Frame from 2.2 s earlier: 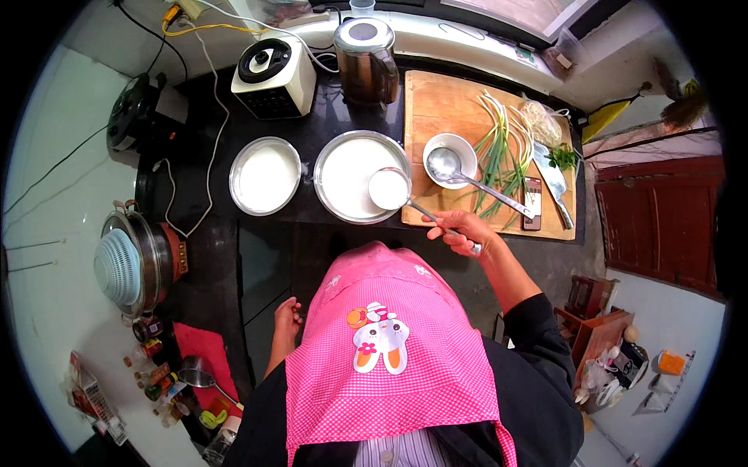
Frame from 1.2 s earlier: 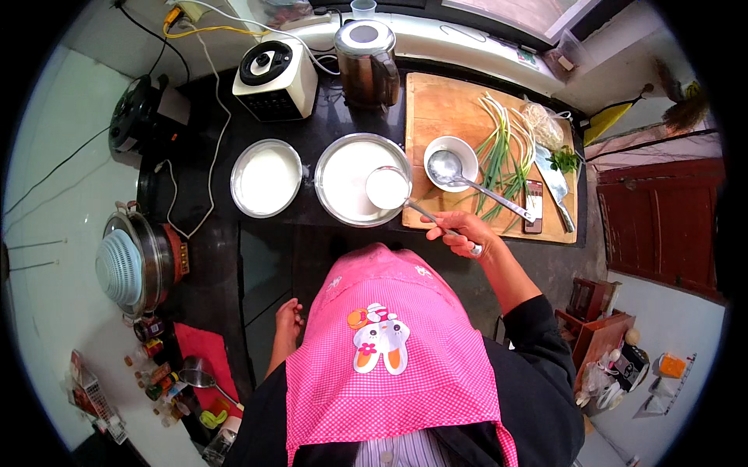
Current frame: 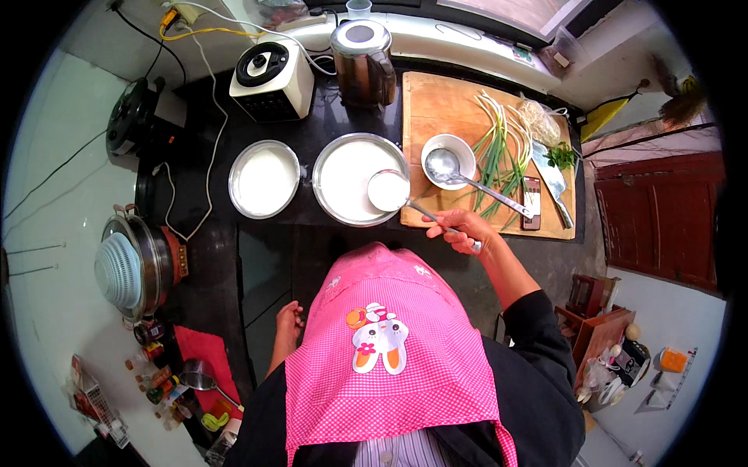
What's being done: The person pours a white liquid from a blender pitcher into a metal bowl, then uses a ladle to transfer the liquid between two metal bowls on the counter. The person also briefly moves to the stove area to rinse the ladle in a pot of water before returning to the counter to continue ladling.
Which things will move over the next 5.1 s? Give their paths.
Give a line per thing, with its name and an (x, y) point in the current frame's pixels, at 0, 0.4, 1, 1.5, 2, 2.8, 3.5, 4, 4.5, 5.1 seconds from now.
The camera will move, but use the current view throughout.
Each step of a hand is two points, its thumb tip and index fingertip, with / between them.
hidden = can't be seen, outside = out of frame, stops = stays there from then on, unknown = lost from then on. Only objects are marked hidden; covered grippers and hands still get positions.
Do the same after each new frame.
left hand: (294, 303)/(296, 301) (295, 304)/(296, 301) (297, 304)/(299, 301) (302, 304)/(304, 302) (302, 304)/(303, 301) (302, 303)/(304, 300) (299, 301)/(301, 299) (283, 285)/(285, 282) (268, 268)/(271, 266) (272, 264)/(275, 263)
right hand: (442, 219)/(429, 219) (443, 221)/(429, 220) (437, 218)/(438, 231) (442, 215)/(453, 231) (441, 213)/(453, 228) (441, 212)/(453, 225) (443, 215)/(453, 229) (441, 224)/(449, 238) (436, 229)/(442, 246) (433, 234)/(436, 247)

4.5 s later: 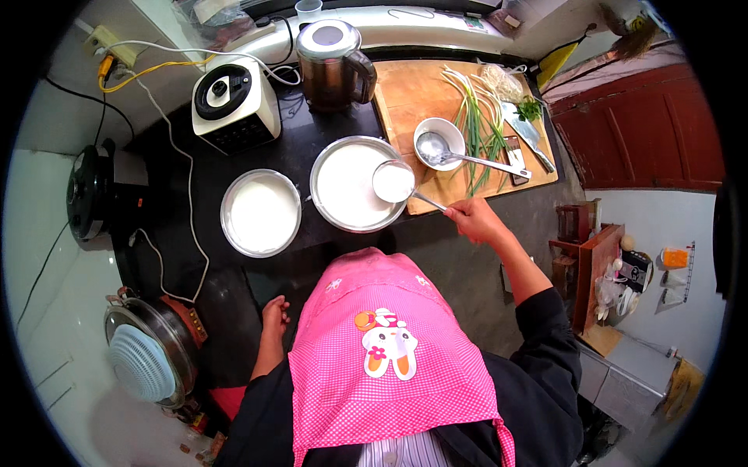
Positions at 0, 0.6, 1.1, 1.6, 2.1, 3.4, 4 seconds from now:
long-handled metal strainer ladle: (394, 182) (394, 187) (447, 135) (436, 144) (453, 136) (412, 157) (354, 184)
smaller metal bowl: (261, 212) (261, 212) (261, 212) (261, 212) (261, 212) (261, 208) (269, 190)
left hand: (281, 298)/(283, 295) (285, 293)/(286, 291) (266, 279)/(268, 276) (242, 259)/(243, 259) (237, 243)/(241, 249) (239, 227)/(233, 218) (236, 207)/(230, 194)
right hand: (448, 211)/(457, 225) (447, 216)/(451, 227) (475, 198)/(470, 196) (453, 202)/(457, 187) (458, 205)/(464, 190) (434, 221)/(423, 217) (391, 233)/(380, 234)

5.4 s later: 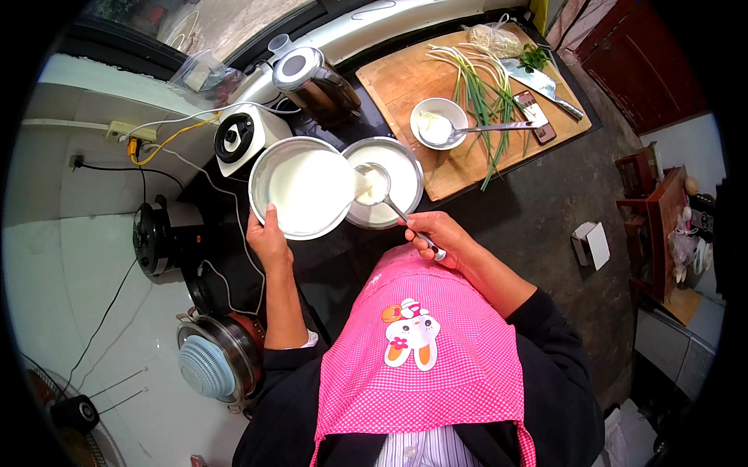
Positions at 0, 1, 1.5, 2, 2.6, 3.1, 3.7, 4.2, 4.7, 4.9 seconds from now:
long-handled metal strainer ladle: hidden (373, 186) (373, 186) (375, 182) (383, 177) (381, 170) (369, 168) (385, 181) (400, 179) (401, 180)
smaller metal bowl: (302, 188) (300, 187) (303, 189) (297, 209) (299, 230) stops
left hand: (272, 206)/(265, 194) (270, 206)/(263, 193) (278, 210)/(271, 200) (280, 231)/(274, 224) (288, 252)/(284, 247) (288, 252)/(286, 248) (285, 254)/(290, 250) (293, 280)/(308, 273) (309, 281)/(323, 276) (310, 280)/(324, 277)

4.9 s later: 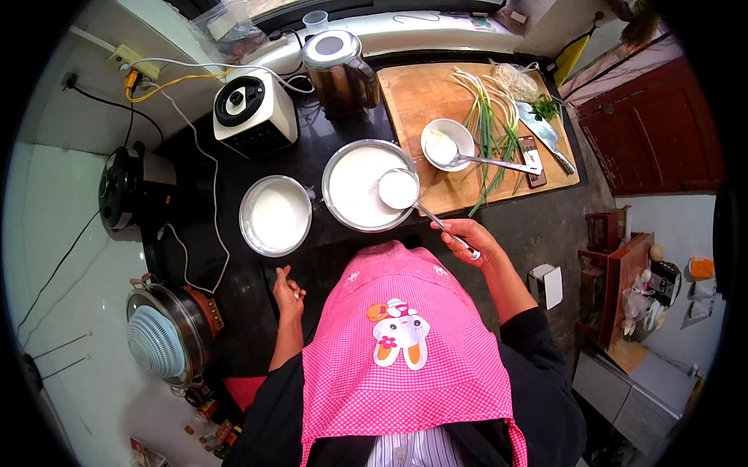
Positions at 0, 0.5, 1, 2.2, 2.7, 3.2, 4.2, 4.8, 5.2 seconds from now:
left hand: (277, 268)/(290, 266) (283, 272)/(296, 272) (289, 280)/(300, 280) (291, 284)/(302, 284) (292, 283)/(303, 284) stops

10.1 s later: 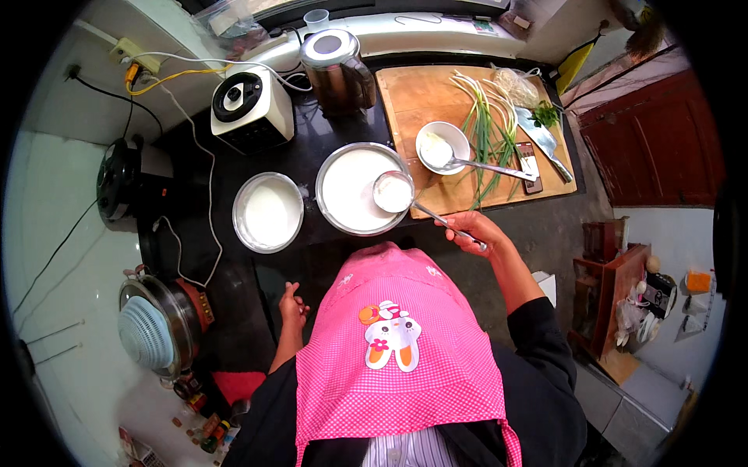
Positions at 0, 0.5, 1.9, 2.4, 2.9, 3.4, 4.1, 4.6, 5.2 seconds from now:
long-handled metal strainer ladle: (394, 193) (396, 192) (395, 191) (442, 149) (463, 132) (376, 187) (361, 197) stops
smaller metal bowl: (268, 212) (268, 212) (267, 212) (265, 212) (261, 209) (265, 183) (298, 175) stops
left hand: (287, 282)/(298, 283) (285, 279)/(295, 280) (247, 238)/(252, 237) (249, 229)/(249, 227) (247, 229)/(243, 225) (242, 204)/(239, 197) (267, 190)/(261, 178) (266, 186)/(258, 174) (263, 186)/(253, 174)
right hand: (451, 220)/(440, 223) (453, 222)/(442, 224) (453, 230)/(441, 229) (460, 211)/(467, 189) (457, 209)/(465, 189) (416, 233)/(405, 230) (399, 236)/(393, 236) stops

